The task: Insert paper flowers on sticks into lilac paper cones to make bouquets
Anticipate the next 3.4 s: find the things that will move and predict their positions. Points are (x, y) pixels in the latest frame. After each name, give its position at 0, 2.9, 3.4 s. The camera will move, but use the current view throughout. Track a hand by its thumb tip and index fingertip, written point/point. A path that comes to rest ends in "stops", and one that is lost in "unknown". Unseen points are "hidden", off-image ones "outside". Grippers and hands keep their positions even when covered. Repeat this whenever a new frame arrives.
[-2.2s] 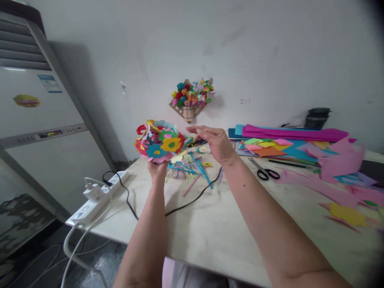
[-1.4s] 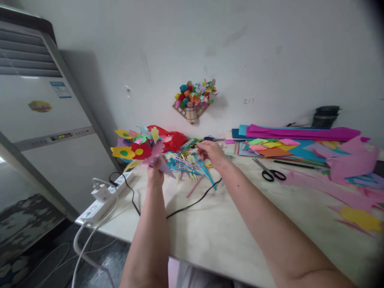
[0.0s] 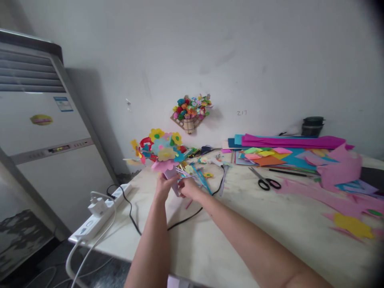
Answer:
paper flower bouquet in a lilac cone: (163, 155) (173, 165) (172, 163)
right hand: (178, 192)/(176, 191) (189, 167)/(188, 165) (187, 165)/(188, 164)

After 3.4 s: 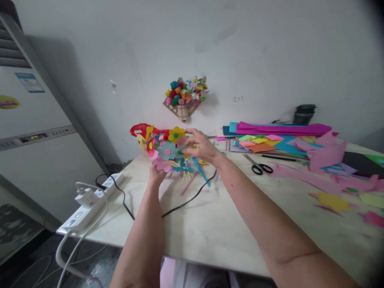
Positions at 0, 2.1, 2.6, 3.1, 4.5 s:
right hand: (182, 151)/(183, 150) (184, 145)/(181, 143) (181, 143)/(179, 144) (183, 146)/(188, 153) (178, 151)/(180, 155)

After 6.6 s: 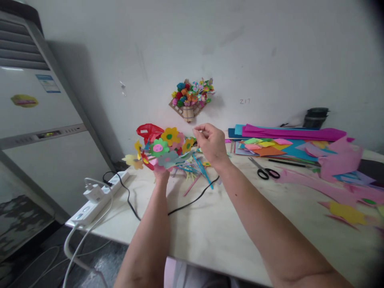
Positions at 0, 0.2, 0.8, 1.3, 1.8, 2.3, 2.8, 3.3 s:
paper flower bouquet in a lilac cone: hidden hidden (171, 142) (174, 139) (179, 143) (180, 146) (181, 146) (177, 147)
right hand: (193, 131)/(192, 132) (184, 136)/(181, 134) (203, 133)/(193, 128) (199, 139)/(195, 136) (200, 141)/(197, 140) (202, 142)/(199, 141) (205, 146)/(202, 143) (189, 163)/(187, 158)

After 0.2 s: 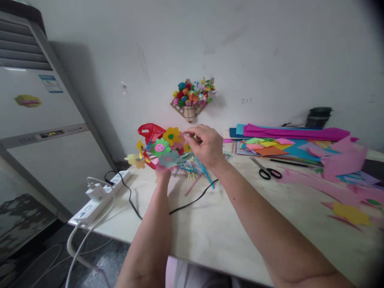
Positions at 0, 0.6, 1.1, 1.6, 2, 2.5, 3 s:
paper flower bouquet in a lilac cone: hidden (173, 142) (176, 139) (181, 143) (182, 146) (182, 146) (178, 147)
right hand: (186, 136)/(182, 134) (205, 133)/(195, 128) (200, 139)/(196, 136) (202, 141)/(199, 140) (203, 141)/(200, 141) (207, 146)/(203, 143) (190, 163)/(189, 158)

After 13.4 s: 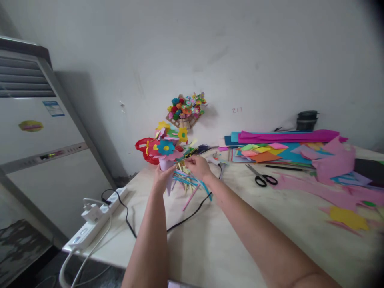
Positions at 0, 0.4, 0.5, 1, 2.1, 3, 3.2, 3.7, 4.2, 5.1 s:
paper flower bouquet in a lilac cone: (169, 150) (182, 152) (183, 152) (186, 153) (182, 154) (171, 152) (159, 152) (158, 153) (161, 155) (167, 154)
left hand: (176, 165)/(171, 163) (182, 167)/(180, 169) (183, 168)/(180, 170) (185, 169)/(182, 170) (182, 169)/(178, 169) (179, 167)/(171, 161) (171, 164)/(160, 159) (168, 168)/(161, 166) (170, 169)/(165, 168) (169, 169)/(167, 171)
right hand: (185, 163)/(184, 164) (189, 155)/(192, 155) (190, 155)/(192, 155) (190, 155)/(191, 155) (188, 159)/(189, 163) (187, 162)/(186, 163) (194, 164)/(192, 163) (199, 179)/(196, 177) (198, 182)/(198, 180) (204, 180)/(203, 178)

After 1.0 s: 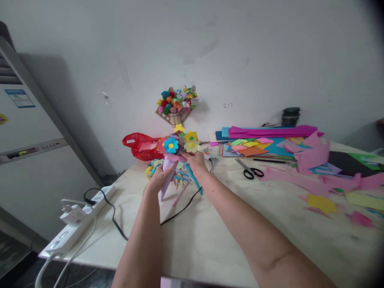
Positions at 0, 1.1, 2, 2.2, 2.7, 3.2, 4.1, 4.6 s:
paper flower bouquet in a lilac cone: (176, 149) (171, 150) (161, 147) (148, 148) (147, 149) (149, 151) (156, 149) (167, 150)
left hand: (175, 165)/(172, 166) (172, 165)/(169, 165) (169, 163)/(160, 157) (160, 160)/(148, 155) (157, 165)/(151, 163) (159, 166)/(155, 165) (158, 165)/(156, 167) (167, 167)/(161, 164)
right hand: (180, 150)/(181, 150) (177, 154)/(179, 158) (177, 158)/(176, 159) (185, 160)/(183, 158) (190, 174)/(187, 173) (189, 177)/(189, 176) (195, 175)/(194, 173) (188, 171)/(187, 169)

